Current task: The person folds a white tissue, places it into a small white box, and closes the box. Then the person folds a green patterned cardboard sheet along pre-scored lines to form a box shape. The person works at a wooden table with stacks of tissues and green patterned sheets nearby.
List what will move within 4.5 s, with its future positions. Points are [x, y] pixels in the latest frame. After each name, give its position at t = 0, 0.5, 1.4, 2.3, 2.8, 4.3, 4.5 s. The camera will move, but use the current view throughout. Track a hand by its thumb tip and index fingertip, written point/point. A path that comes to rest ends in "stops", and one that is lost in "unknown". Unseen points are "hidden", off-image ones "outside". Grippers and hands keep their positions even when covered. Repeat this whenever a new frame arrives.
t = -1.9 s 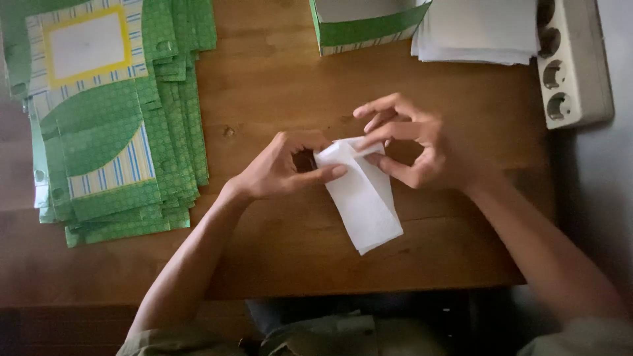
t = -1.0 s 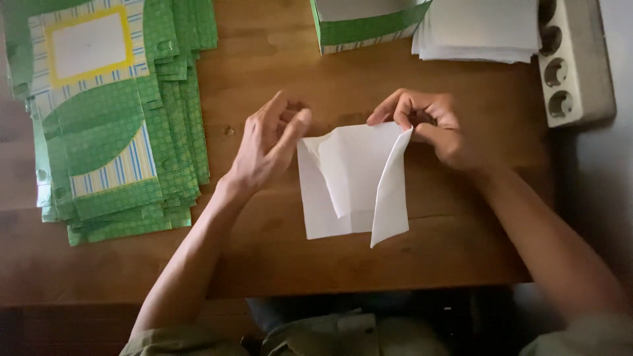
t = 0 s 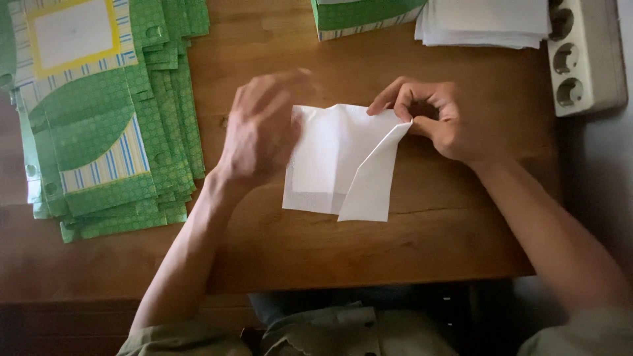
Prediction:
white paper tissue: [342, 161] [339, 160] [352, 181] [356, 147] [340, 144] [358, 154] [359, 156]
left hand: [301, 112]/[312, 97] [305, 114]/[303, 96] [322, 142]/[322, 125] [301, 140]/[315, 123] [310, 126]/[307, 113] [353, 155]/[359, 135] [350, 153]/[349, 139]
right hand: [402, 125]/[410, 130] [408, 125]/[411, 132] [405, 137]/[412, 142] [415, 99]/[423, 107] [393, 112]/[394, 115] [374, 134]/[397, 134] [375, 129]/[399, 129]

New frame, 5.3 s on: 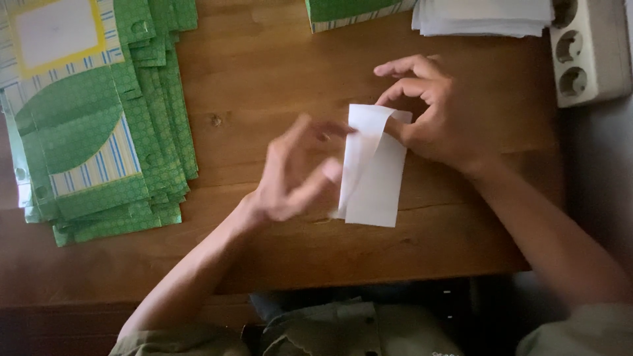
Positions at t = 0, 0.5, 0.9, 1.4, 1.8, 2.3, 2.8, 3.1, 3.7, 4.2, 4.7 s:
white paper tissue: [374, 165] [368, 164] [357, 159] [358, 154] [359, 157] [359, 161] [357, 157] [355, 175] [367, 169] [374, 179] [383, 173]
left hand: [337, 164]/[343, 136] [364, 169]/[369, 142] [360, 171]/[357, 133] [346, 144]/[360, 152] [351, 149]/[343, 163] [355, 158]/[358, 156] [359, 168]/[363, 141] [344, 137]/[343, 131] [342, 138]/[340, 114] [346, 141]/[343, 133] [346, 141]/[345, 139]
right hand: [375, 118]/[379, 114] [376, 132]/[378, 116] [381, 126]/[385, 122] [377, 125]/[378, 119] [378, 132]/[374, 121] [375, 135]/[375, 129] [370, 114]/[377, 126] [362, 140]/[365, 139] [357, 142]/[362, 148] [364, 126]/[378, 153] [367, 123]/[377, 150]

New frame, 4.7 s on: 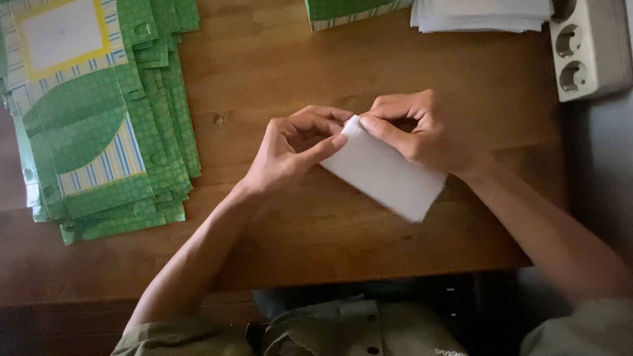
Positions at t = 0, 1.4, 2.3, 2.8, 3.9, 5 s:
white paper tissue: [383, 169] [374, 143] [358, 119] [347, 132] [355, 118] [347, 159]
left hand: [345, 138]/[344, 136] [342, 135]/[333, 128] [325, 122]/[306, 81] [324, 129]/[315, 81] [341, 137]/[337, 117] [334, 118]/[337, 108]
right hand: [366, 120]/[376, 146] [365, 142]/[368, 136] [379, 121]/[383, 125] [377, 135]/[388, 132] [374, 104]/[371, 104] [355, 115]/[351, 106]

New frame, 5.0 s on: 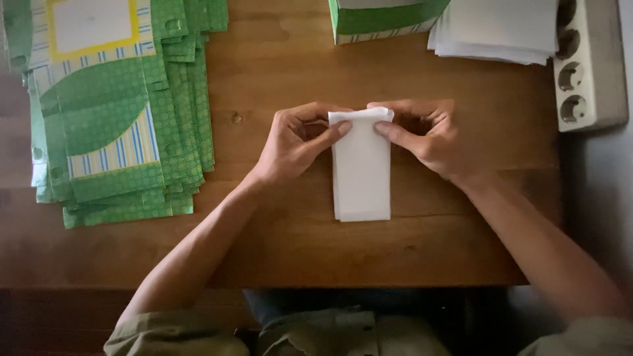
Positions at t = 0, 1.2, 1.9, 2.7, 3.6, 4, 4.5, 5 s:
white paper tissue: [361, 165] [363, 168] [363, 177] [367, 184] [349, 187] [340, 171] [347, 170] [368, 97]
left hand: [352, 126]/[356, 117] [344, 131]/[346, 117] [351, 133]/[348, 122] [359, 141]/[357, 137] [355, 140]/[353, 149] [343, 114]/[345, 129] [337, 114]/[337, 132] [320, 115]/[315, 109]
right hand: [372, 124]/[369, 116] [385, 136]/[377, 114] [373, 141]/[371, 138] [373, 145]/[375, 147] [370, 152]/[371, 152] [374, 146]/[375, 145] [382, 119]/[386, 139] [413, 93]/[410, 91]

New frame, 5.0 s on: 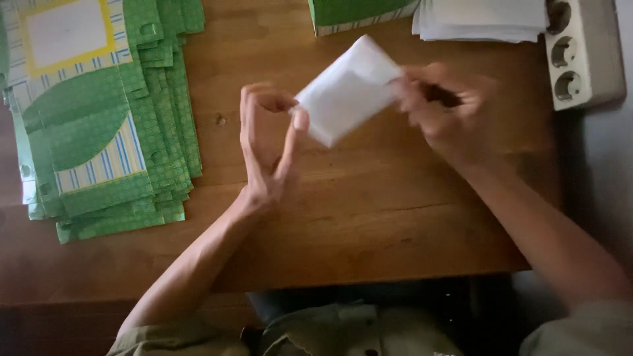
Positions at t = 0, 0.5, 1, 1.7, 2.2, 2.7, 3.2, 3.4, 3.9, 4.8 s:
white paper tissue: [349, 91] [333, 65] [365, 77] [377, 90] [343, 84] [346, 66] [314, 71] [314, 75] [335, 62] [333, 102]
green patterned cardboard box with white interior: [360, 13] [360, 13] [360, 13] [360, 13] [360, 13] [342, 1] [329, 59] stops
left hand: [298, 114]/[294, 108] [330, 130]/[335, 142] [345, 141]/[352, 124] [318, 109]/[321, 101] [289, 102]/[295, 102] [286, 104]/[281, 90] [270, 115]/[265, 101] [280, 112]/[280, 112] [312, 117]/[309, 103] [283, 103]/[255, 63]
right hand: [397, 83]/[394, 81] [354, 149]/[351, 143] [363, 112]/[377, 127] [380, 93]/[389, 102] [416, 42]/[398, 15] [372, 111]/[383, 119] [359, 144]/[354, 135] [353, 135]/[350, 128] [355, 138]/[352, 127] [387, 139]/[369, 128]

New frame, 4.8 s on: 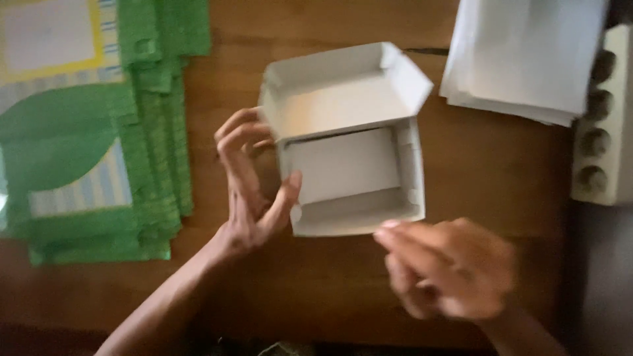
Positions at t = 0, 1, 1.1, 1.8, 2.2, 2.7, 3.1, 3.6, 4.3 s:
green patterned cardboard box with white interior: [346, 144] [371, 187] [368, 191] [369, 198] [409, 170] [380, 158] [342, 182] [342, 182] [398, 166]
left hand: [293, 178]/[267, 136] [312, 177]/[311, 154] [312, 178]/[312, 155] [296, 157]/[288, 133] [273, 206]/[248, 123] [356, 224]/[259, 125] [356, 222]/[277, 166] [354, 224]/[283, 148] [336, 186]/[290, 129]
right hand: [402, 244]/[385, 233] [361, 214]/[350, 193] [425, 181]/[408, 166] [468, 150]/[451, 160] [499, 151]/[505, 127] [430, 193]/[455, 147] [397, 207]/[405, 171] [383, 208]/[384, 177] [468, 183]/[431, 130]

